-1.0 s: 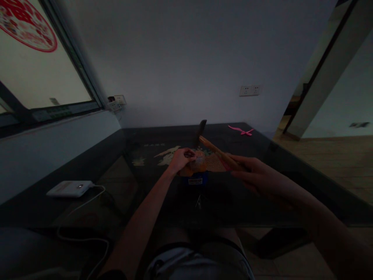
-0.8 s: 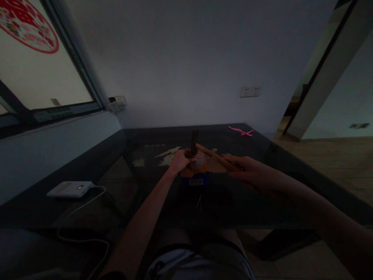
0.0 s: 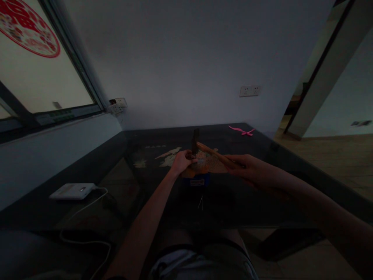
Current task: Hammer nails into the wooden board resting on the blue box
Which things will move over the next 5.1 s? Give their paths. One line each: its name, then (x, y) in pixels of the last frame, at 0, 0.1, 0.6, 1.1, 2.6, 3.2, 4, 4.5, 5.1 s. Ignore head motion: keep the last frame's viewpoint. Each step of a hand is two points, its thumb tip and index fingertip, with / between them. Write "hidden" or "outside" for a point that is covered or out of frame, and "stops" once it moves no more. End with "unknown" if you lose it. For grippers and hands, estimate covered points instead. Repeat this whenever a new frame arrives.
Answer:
wooden-handled hammer: (213, 153) (215, 149) (216, 153) (213, 159) (214, 159) (216, 157) (215, 158) (216, 155) (214, 162)
right hand: (228, 173)/(218, 164) (229, 172)/(219, 164) (231, 174)/(221, 163) (231, 178)/(219, 164) (231, 182)/(219, 168) stops

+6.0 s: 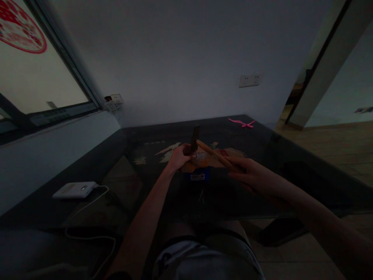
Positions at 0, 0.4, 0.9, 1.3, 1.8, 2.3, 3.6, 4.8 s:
wooden-handled hammer: (213, 152) (210, 156) (210, 152) (211, 152) (213, 150) (213, 155) (218, 152) (251, 188)
left hand: (195, 156)/(194, 149) (195, 156)/(193, 149) (195, 156)/(192, 149) (195, 156)/(192, 148) (195, 156)/(192, 148) (197, 155)/(197, 149) (196, 156)/(196, 149) (199, 194)/(199, 194)
right hand: (229, 176)/(217, 163) (226, 176)/(213, 166) (226, 174)/(213, 164) (226, 174)/(215, 163) (229, 174)/(217, 162) (229, 177)/(217, 166) (233, 178)/(225, 164) (257, 219)/(250, 202)

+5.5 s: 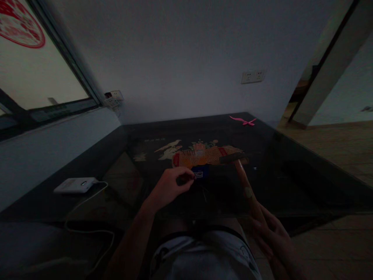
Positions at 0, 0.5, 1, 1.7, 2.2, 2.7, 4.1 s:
wooden-handled hammer: (247, 187) (245, 187) (243, 180) (218, 141) (215, 140) (214, 148) (217, 147)
thin metal nail: (194, 178) (197, 148) (198, 152) (197, 153) (197, 152) (197, 152) hidden
left hand: (191, 180)/(194, 178) (198, 149)/(197, 149) (198, 151)/(198, 150) stops
right hand: (251, 218)/(249, 201) (249, 214)/(246, 200) (247, 207)/(244, 190) (235, 166)/(224, 156) (233, 167)/(221, 154) (234, 172)/(221, 156) (233, 173)/(223, 156)

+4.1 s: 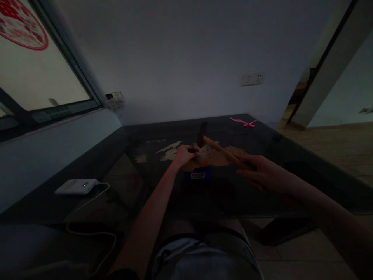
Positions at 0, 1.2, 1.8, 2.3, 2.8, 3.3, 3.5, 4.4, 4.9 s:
wooden-handled hammer: (219, 149) (216, 154) (217, 147) (217, 148) (218, 153) (216, 158) (218, 150) (220, 149) (217, 153)
right hand: (236, 174)/(225, 158) (234, 176)/(222, 162) (235, 175)/(224, 158) (235, 176)/(224, 159) (233, 178)/(225, 163) stops

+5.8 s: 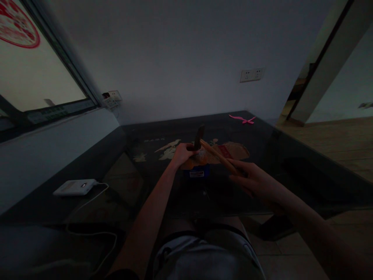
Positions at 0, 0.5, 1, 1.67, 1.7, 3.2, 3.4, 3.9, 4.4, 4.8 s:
wooden-handled hammer: (216, 154) (217, 150) (217, 150) (218, 152) (219, 150) (261, 184) (260, 183) (257, 179) (257, 179) (252, 174)
thin metal nail: (207, 194) (207, 194) (207, 194) (207, 194) (207, 194) hidden hidden (197, 143) (198, 147) (198, 148)
left hand: (198, 152)/(197, 150) (198, 151)/(197, 151) (198, 151)/(197, 150) (197, 152)/(197, 150) (197, 152)/(197, 150) (205, 196)/(203, 195) (201, 192)/(205, 190) (198, 144)/(197, 144) (201, 147)/(199, 148) (200, 148)/(199, 148)
right hand: (230, 177)/(223, 160) (231, 177)/(224, 160) (231, 178)/(224, 159) (230, 178)/(224, 161) (232, 178)/(225, 160) (267, 215)/(263, 199) (266, 213)/(262, 196) (260, 204)/(258, 189) (260, 203)/(256, 188) (257, 198)/(251, 183)

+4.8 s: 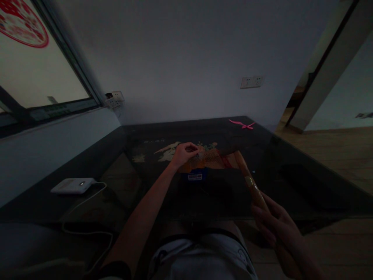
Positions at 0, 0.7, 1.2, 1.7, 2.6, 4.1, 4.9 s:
wooden-handled hammer: (249, 180) (223, 147) (220, 146) (221, 146) (218, 153) (218, 149) (219, 153)
right hand: (253, 204)/(248, 188) (237, 174)/(229, 156) (235, 172)/(225, 159) (235, 173)/(225, 158) (236, 177)/(224, 160) (236, 176)/(225, 157) (236, 179)/(225, 161)

